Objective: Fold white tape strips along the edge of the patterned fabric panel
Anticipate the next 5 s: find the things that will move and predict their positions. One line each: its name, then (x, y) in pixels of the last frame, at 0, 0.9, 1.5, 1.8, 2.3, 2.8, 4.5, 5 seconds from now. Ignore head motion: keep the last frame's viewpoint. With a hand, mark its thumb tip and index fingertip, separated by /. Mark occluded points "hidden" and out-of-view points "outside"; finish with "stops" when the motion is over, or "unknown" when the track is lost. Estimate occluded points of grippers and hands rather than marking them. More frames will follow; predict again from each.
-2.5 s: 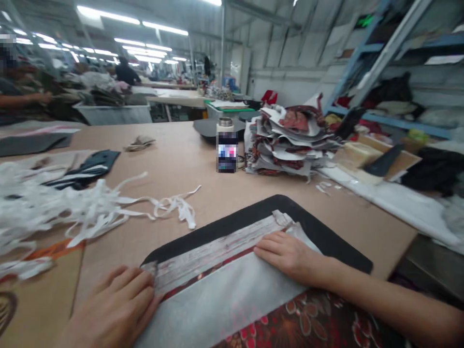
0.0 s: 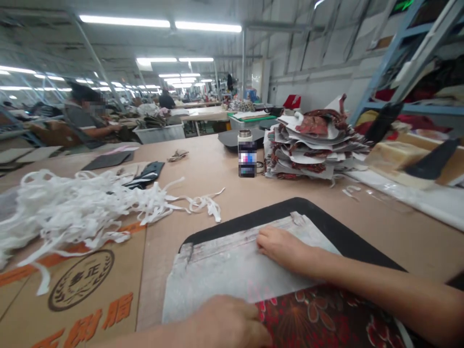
floral fabric panel with white backing: (268, 290) (251, 265) (235, 262) stops
white tape strip: (199, 202) (199, 202) (203, 199) (214, 197) (192, 170) (117, 142) (249, 250) (252, 247)
left hand: (254, 339)/(257, 346) (219, 288)/(224, 286) (207, 214)/(210, 213) (215, 195)/(219, 189) (169, 120)/(188, 132) (63, 58)/(102, 75) (181, 277)/(178, 284) (178, 288)/(192, 277)
right hand: (264, 248)/(262, 250) (224, 265)/(201, 274) (222, 189)/(221, 192) (219, 188)/(216, 190) (196, 198)/(196, 201) (212, 194)/(208, 184) unknown

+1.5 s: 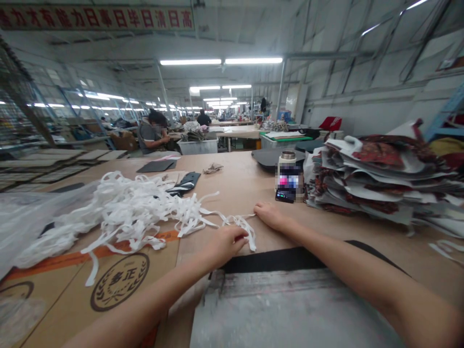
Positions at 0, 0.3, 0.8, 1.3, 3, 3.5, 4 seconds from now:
white tape strip: (238, 219) (251, 220) (236, 188) (178, 156) (295, 303) (298, 300) (298, 298)
left hand: (245, 240)/(248, 239) (255, 219)/(259, 213) (227, 140)/(241, 151) (164, 89)/(186, 102) (211, 313)/(208, 322) (209, 330)/(224, 319) unknown
right hand: (259, 212)/(256, 215) (260, 213)/(256, 213) (240, 221)/(236, 223) (252, 218)/(248, 205) unknown

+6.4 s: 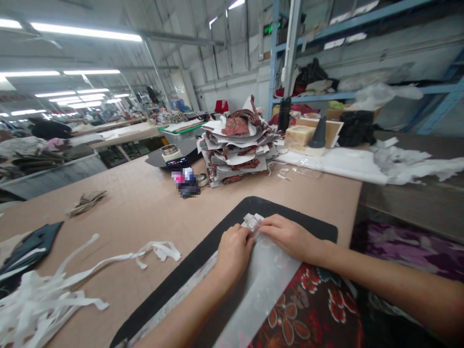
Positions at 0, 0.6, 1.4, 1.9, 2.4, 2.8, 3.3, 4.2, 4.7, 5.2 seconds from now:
floral fabric panel with white backing: (257, 295) (259, 296) (239, 329) (237, 326) (233, 328) (229, 329) (228, 330) (231, 323) (248, 309) (262, 294)
white tape strip: (210, 273) (199, 292) (179, 321) hidden hidden hidden hidden hidden hidden hidden
left hand: (251, 237)/(252, 240) (240, 261)/(245, 256) outside outside outside outside outside outside unknown
right hand: (269, 236)/(261, 237) (265, 237)/(255, 236) (211, 294)/(199, 303) outside outside outside outside outside (255, 247)/(247, 251) (262, 225)/(257, 230)

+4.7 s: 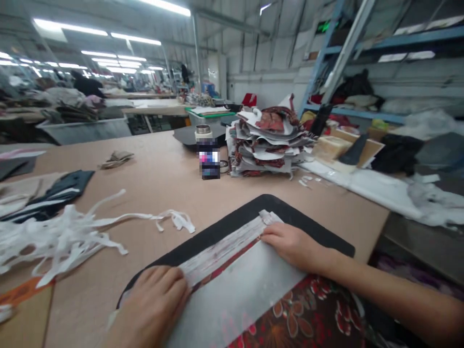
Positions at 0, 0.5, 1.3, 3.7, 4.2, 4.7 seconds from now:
floral fabric panel with white backing: (246, 295) (262, 285) (261, 281) (235, 257) (231, 273) (224, 278)
right hand: (270, 241)/(260, 243) (277, 223)/(271, 227) (273, 223)/(272, 223) (234, 262)/(229, 261) (279, 237)/(268, 238) (186, 277)/(172, 291)

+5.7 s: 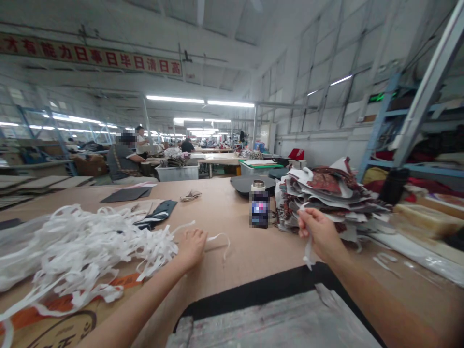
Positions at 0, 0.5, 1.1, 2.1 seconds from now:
white tape strip: (307, 242) (270, 245) (261, 261) (241, 261)
left hand: (203, 250)/(211, 237) (271, 231)/(272, 237) (229, 284)/(228, 294) (190, 271)/(188, 261)
right hand: (299, 210)/(303, 215) (266, 247)/(268, 258) (299, 226)/(292, 226) (291, 253)/(283, 255)

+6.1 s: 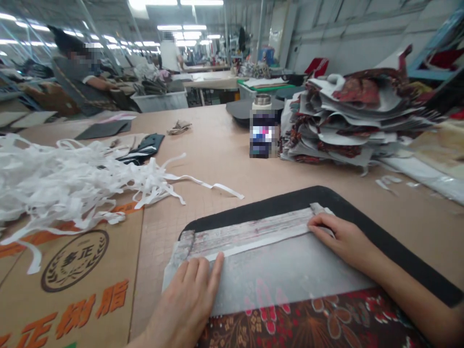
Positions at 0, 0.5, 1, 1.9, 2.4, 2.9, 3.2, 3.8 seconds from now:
floral fabric panel with white backing: (276, 285) (276, 285) (276, 285) (276, 285) (276, 285) (276, 285) (278, 247) (303, 258)
white tape strip: (257, 243) (263, 241) (275, 234) (283, 233) (262, 240) (267, 240) (307, 230) hidden
left hand: (196, 285)/(220, 257) (217, 270)/(235, 252) (261, 248)/(268, 249) (264, 249)/(278, 243) unknown
right hand: (311, 227)/(310, 230) (312, 228)/(308, 231) (322, 225)/(318, 226) (323, 226)/(316, 230) (339, 242)/(313, 236) (340, 234)/(336, 239) (342, 237)/(335, 238) (347, 234)/(339, 230)

